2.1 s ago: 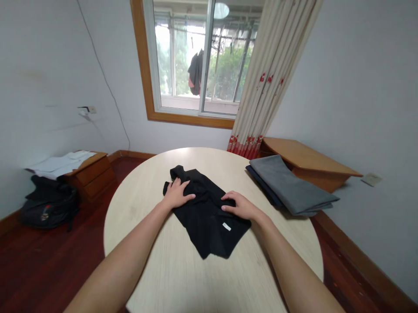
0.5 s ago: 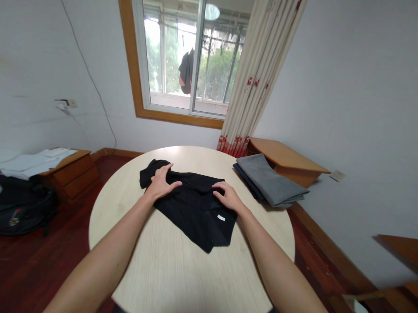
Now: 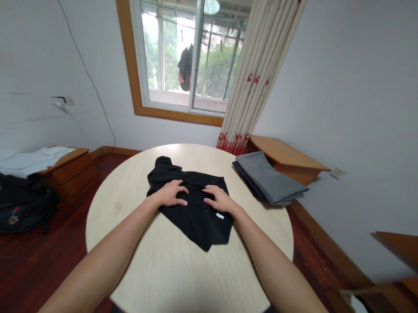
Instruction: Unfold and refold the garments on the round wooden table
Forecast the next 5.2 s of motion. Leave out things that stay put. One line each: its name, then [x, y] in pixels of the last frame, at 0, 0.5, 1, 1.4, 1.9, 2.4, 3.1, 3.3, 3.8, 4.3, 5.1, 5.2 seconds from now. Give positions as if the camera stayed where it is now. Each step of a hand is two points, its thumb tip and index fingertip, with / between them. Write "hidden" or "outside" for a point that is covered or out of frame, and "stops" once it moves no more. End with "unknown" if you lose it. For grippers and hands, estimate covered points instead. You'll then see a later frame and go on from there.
black garment with white label: [195, 204] [201, 204] [199, 206] [200, 205] [187, 183] [184, 184] [190, 194] [192, 194] [199, 204] [196, 198] [196, 210] [196, 213]
left hand: [186, 205]/[188, 194] [188, 196]/[188, 191] [192, 227]/[199, 210] [196, 207]/[195, 205] [161, 161]/[156, 162] [144, 157]/[148, 161] [189, 205]/[194, 184] [190, 200]/[195, 184] [184, 188]/[185, 188] [154, 159]/[149, 154] [193, 198]/[196, 193] [198, 200]/[204, 195]
right hand: [204, 201]/[200, 192] [231, 176]/[239, 167] [209, 192]/[207, 187] [209, 199]/[205, 192] [210, 191]/[206, 192] [206, 202]/[206, 190] [214, 186]/[207, 185] [218, 189]/[212, 182] [219, 181]/[219, 178] [232, 172]/[231, 171] [208, 190]/[211, 178] [207, 192]/[208, 178]

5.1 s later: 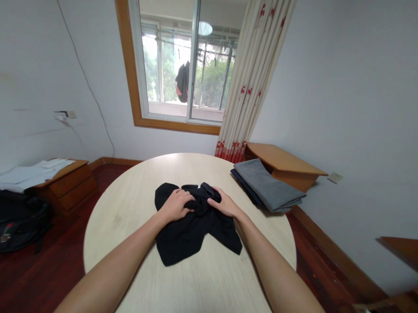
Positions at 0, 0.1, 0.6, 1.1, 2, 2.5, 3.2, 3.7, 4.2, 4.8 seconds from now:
black garment with white label: [196, 221] [197, 223] [200, 226] [204, 216] [141, 174] [144, 176] [139, 180] stops
grey printed shirt: [268, 185] [268, 185] [268, 185] [268, 185] [268, 185] [268, 185] [270, 184] [263, 177] [209, 194] [193, 196]
left hand: [193, 208]/[196, 203] [198, 210]/[204, 205] [205, 213]/[207, 199] [200, 232]/[202, 198] [146, 186]/[148, 179] [146, 186]/[144, 180] [175, 194]/[174, 189] [175, 195]/[174, 191] [183, 197]/[180, 182] [168, 175]/[174, 172]
right hand: [207, 200]/[210, 187] [206, 201]/[207, 187] [213, 195]/[214, 190] [227, 184]/[229, 180] [177, 178]/[178, 171] [215, 192]/[213, 193] [259, 188]/[258, 185] [257, 177]/[254, 172] [208, 191]/[211, 182] [206, 189]/[207, 182]

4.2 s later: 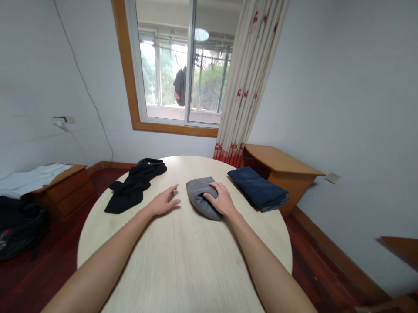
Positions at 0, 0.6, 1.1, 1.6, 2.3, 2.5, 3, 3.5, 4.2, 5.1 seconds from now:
grey printed shirt: [204, 197] [188, 199] [191, 202] [190, 186] [186, 194] [187, 199] [190, 207] [181, 193] [181, 232] [182, 231]
left hand: [179, 200]/[177, 185] [164, 179]/[171, 175] [186, 199]/[185, 192] [160, 175]/[158, 177] [167, 193]/[166, 185] [177, 205]/[177, 187] [183, 199]/[183, 198] [139, 172]/[136, 171] [176, 202]/[170, 187] [157, 180]/[153, 171]
right hand: [204, 194]/[207, 185] [202, 192]/[203, 185] [202, 202]/[203, 183] [222, 187]/[219, 184] [226, 190]/[224, 187] [217, 194]/[216, 187] [210, 193]/[210, 194] unknown

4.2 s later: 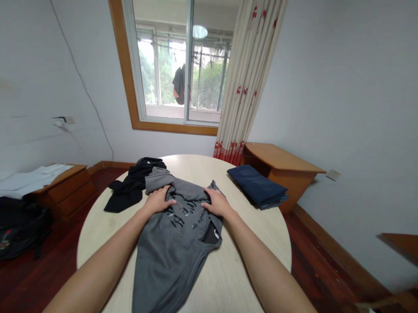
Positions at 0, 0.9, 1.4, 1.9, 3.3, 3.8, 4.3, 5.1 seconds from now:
grey printed shirt: [180, 230] [181, 229] [181, 234] [178, 242] [201, 216] [149, 173] [147, 178] [138, 176]
left hand: [174, 201]/[169, 185] [155, 178]/[151, 170] [176, 205]/[181, 181] [176, 200]/[182, 193] [181, 211]/[179, 210] [124, 165]/[126, 164] [136, 170]/[110, 159] [159, 185]/[157, 180]
right hand: [202, 204]/[203, 188] [220, 187]/[224, 180] [197, 211]/[198, 191] [180, 243]/[182, 197] [209, 211]/[201, 201] [219, 177]/[215, 178] [215, 184]/[216, 184] [251, 189]/[250, 183]

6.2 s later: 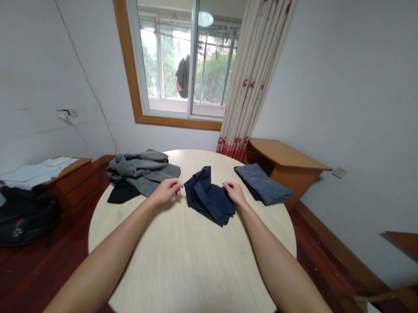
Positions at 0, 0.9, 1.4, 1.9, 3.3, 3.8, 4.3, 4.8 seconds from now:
navy blue garment: [209, 197] [204, 197] [202, 197] [202, 198] [203, 205] stops
left hand: [184, 185]/[182, 191] [195, 203]/[197, 201] [194, 200]/[195, 199] [192, 194]/[191, 196] [173, 175]/[173, 172] [187, 228]/[200, 200] [185, 207]/[189, 202] [188, 197]/[192, 196]
right hand: [222, 182]/[222, 185] [210, 193]/[210, 191] [204, 204]/[204, 195] [208, 199]/[205, 194] [225, 183]/[223, 183] [219, 192]/[216, 191] [221, 189]/[217, 188] [222, 190]/[211, 184]

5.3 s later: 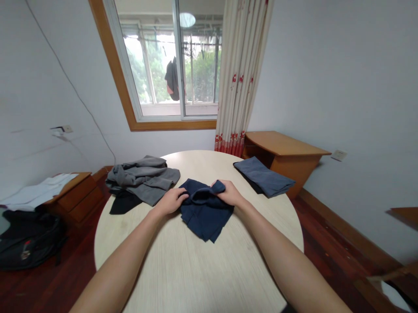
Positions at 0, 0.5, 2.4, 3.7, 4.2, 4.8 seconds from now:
navy blue garment: [206, 208] [205, 211] [206, 201] [193, 197] [200, 203] [193, 225]

